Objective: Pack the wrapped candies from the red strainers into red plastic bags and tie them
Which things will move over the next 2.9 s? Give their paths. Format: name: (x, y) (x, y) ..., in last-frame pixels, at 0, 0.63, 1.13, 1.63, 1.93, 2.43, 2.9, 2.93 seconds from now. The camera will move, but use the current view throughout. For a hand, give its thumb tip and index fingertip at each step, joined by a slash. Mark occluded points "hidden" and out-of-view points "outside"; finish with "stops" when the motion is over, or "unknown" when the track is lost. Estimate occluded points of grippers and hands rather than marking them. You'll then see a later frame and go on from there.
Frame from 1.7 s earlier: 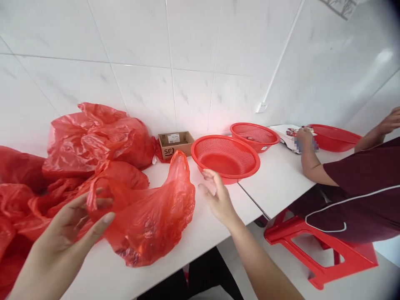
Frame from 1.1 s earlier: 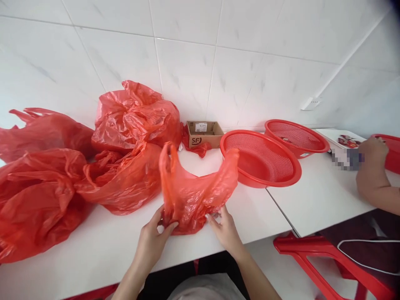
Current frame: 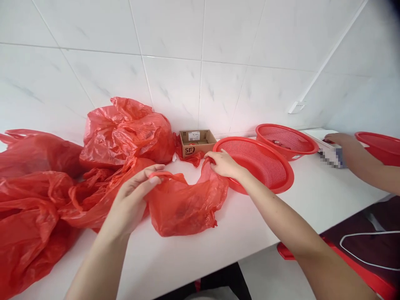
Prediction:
red plastic bag: (186, 204) (185, 206) (176, 211) (185, 210) (184, 207) (183, 209) (187, 220) (186, 220)
right hand: (213, 163)/(204, 158) (196, 165)/(183, 168) (187, 182)/(185, 175) (180, 183)/(168, 176) (194, 167)/(198, 177) (179, 167)/(184, 175) (190, 175)/(190, 172) (191, 176)/(191, 174)

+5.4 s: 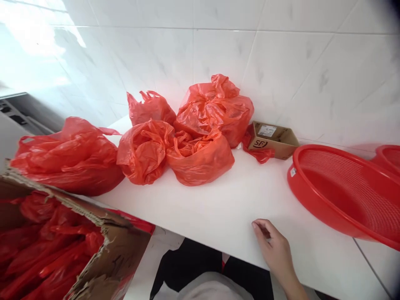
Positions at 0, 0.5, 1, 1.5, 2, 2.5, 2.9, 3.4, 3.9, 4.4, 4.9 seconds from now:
red plastic bag: hidden hidden hidden (201, 110) (258, 178) (270, 192) (259, 203) (267, 208) (258, 219) (270, 231) (268, 232)
red plastic strainer: (390, 158) (390, 158) (390, 158) (390, 158) (390, 158) (390, 158) (390, 158) (390, 158) (390, 158) (390, 158) (377, 168)
right hand: (254, 226)/(253, 229) (251, 224)/(252, 227) (253, 222)/(249, 224) (248, 198)/(243, 197) (275, 187)/(269, 184) (294, 208)/(295, 197) (275, 219)/(273, 208) (316, 228)/(318, 228) (267, 230)/(262, 210) (345, 201)/(336, 203) (357, 185)/(358, 182)

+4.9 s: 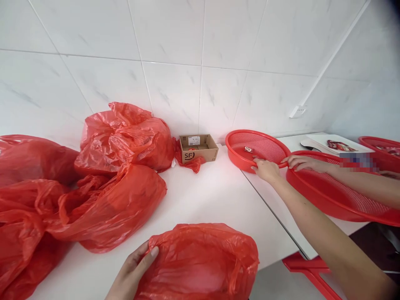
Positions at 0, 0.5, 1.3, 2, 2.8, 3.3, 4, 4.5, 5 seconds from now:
red plastic bag: (200, 262) (200, 259) (198, 271) (194, 250) (192, 245) (191, 247) (193, 247) (192, 251) (193, 250)
red plastic strainer: (257, 152) (246, 177) (243, 178) stops
red and white candy packets: (249, 150) (243, 170) (256, 188) (225, 179) (193, 233) stops
dark red wrapped candy: hidden hidden (246, 201) (246, 201) (246, 201) (236, 196) (192, 259) (193, 263) (194, 263)
left hand: (163, 245)/(169, 239) (169, 240)/(174, 236) (162, 250)/(164, 243) (163, 245)/(167, 233) (160, 247)/(165, 233) (158, 250)/(162, 236) (159, 242)/(163, 230) (158, 247)/(161, 234) (160, 246)/(162, 231)
right hand: (254, 166)/(255, 163) (222, 191)/(218, 175) (243, 179)/(244, 176) (227, 178)/(227, 179) (231, 189)/(226, 181) (242, 205)/(239, 202) (209, 182)/(207, 180) (225, 193)/(225, 192) (229, 201)/(224, 197)

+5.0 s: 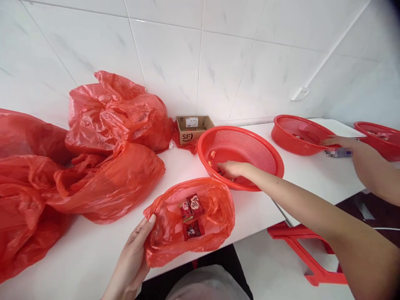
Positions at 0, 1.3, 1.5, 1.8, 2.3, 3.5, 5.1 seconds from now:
red plastic bag: (191, 220) (186, 221) (185, 222) (184, 222) (184, 222) (154, 244) (188, 211)
dark red wrapped candy: (223, 172) (172, 224) (172, 224) (172, 223) (173, 225) hidden hidden
orange wrapped candy: (212, 154) (212, 154) (210, 158) (213, 157) (172, 212) hidden hidden
left hand: (160, 217)/(161, 205) (155, 220)/(157, 207) (153, 221)/(154, 209) (153, 222)/(154, 210) (153, 216)/(155, 207) (121, 198)/(119, 156) (172, 197)/(183, 199)
right hand: (224, 180)/(220, 176) (210, 163)/(206, 149) (211, 171)/(206, 161) (215, 164)/(212, 158) (189, 203)/(185, 203) (225, 227)/(204, 201) (190, 174)/(174, 168)

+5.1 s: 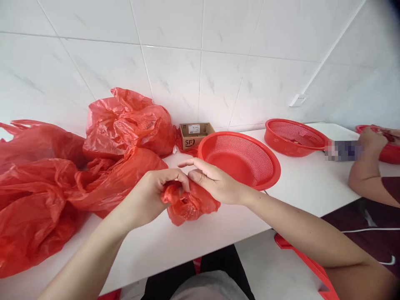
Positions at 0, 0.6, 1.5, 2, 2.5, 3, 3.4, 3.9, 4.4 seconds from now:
red plastic bag: (189, 203) (179, 207) (186, 201) (185, 207) (190, 210) (189, 220) (189, 211) (188, 236) (181, 227)
left hand: (175, 191)/(185, 193) (162, 187)/(175, 171) (161, 172)/(178, 172) (177, 177)/(181, 187) (175, 183)/(180, 191) (183, 191)/(174, 200) (182, 204)/(174, 204) (183, 202)/(174, 201) (181, 200)/(186, 193)
right hand: (191, 171)/(177, 166) (208, 154)/(206, 158) (193, 149)/(197, 157) (176, 194)/(194, 161) (191, 204)/(183, 188) (204, 171)/(200, 181) (198, 191)/(199, 187) (191, 207)/(188, 207) (189, 200)/(187, 200)

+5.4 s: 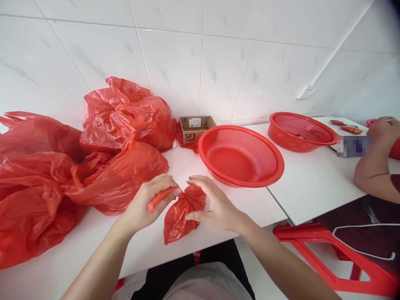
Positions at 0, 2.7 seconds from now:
right hand: (187, 217)/(188, 189) (215, 207)/(212, 200)

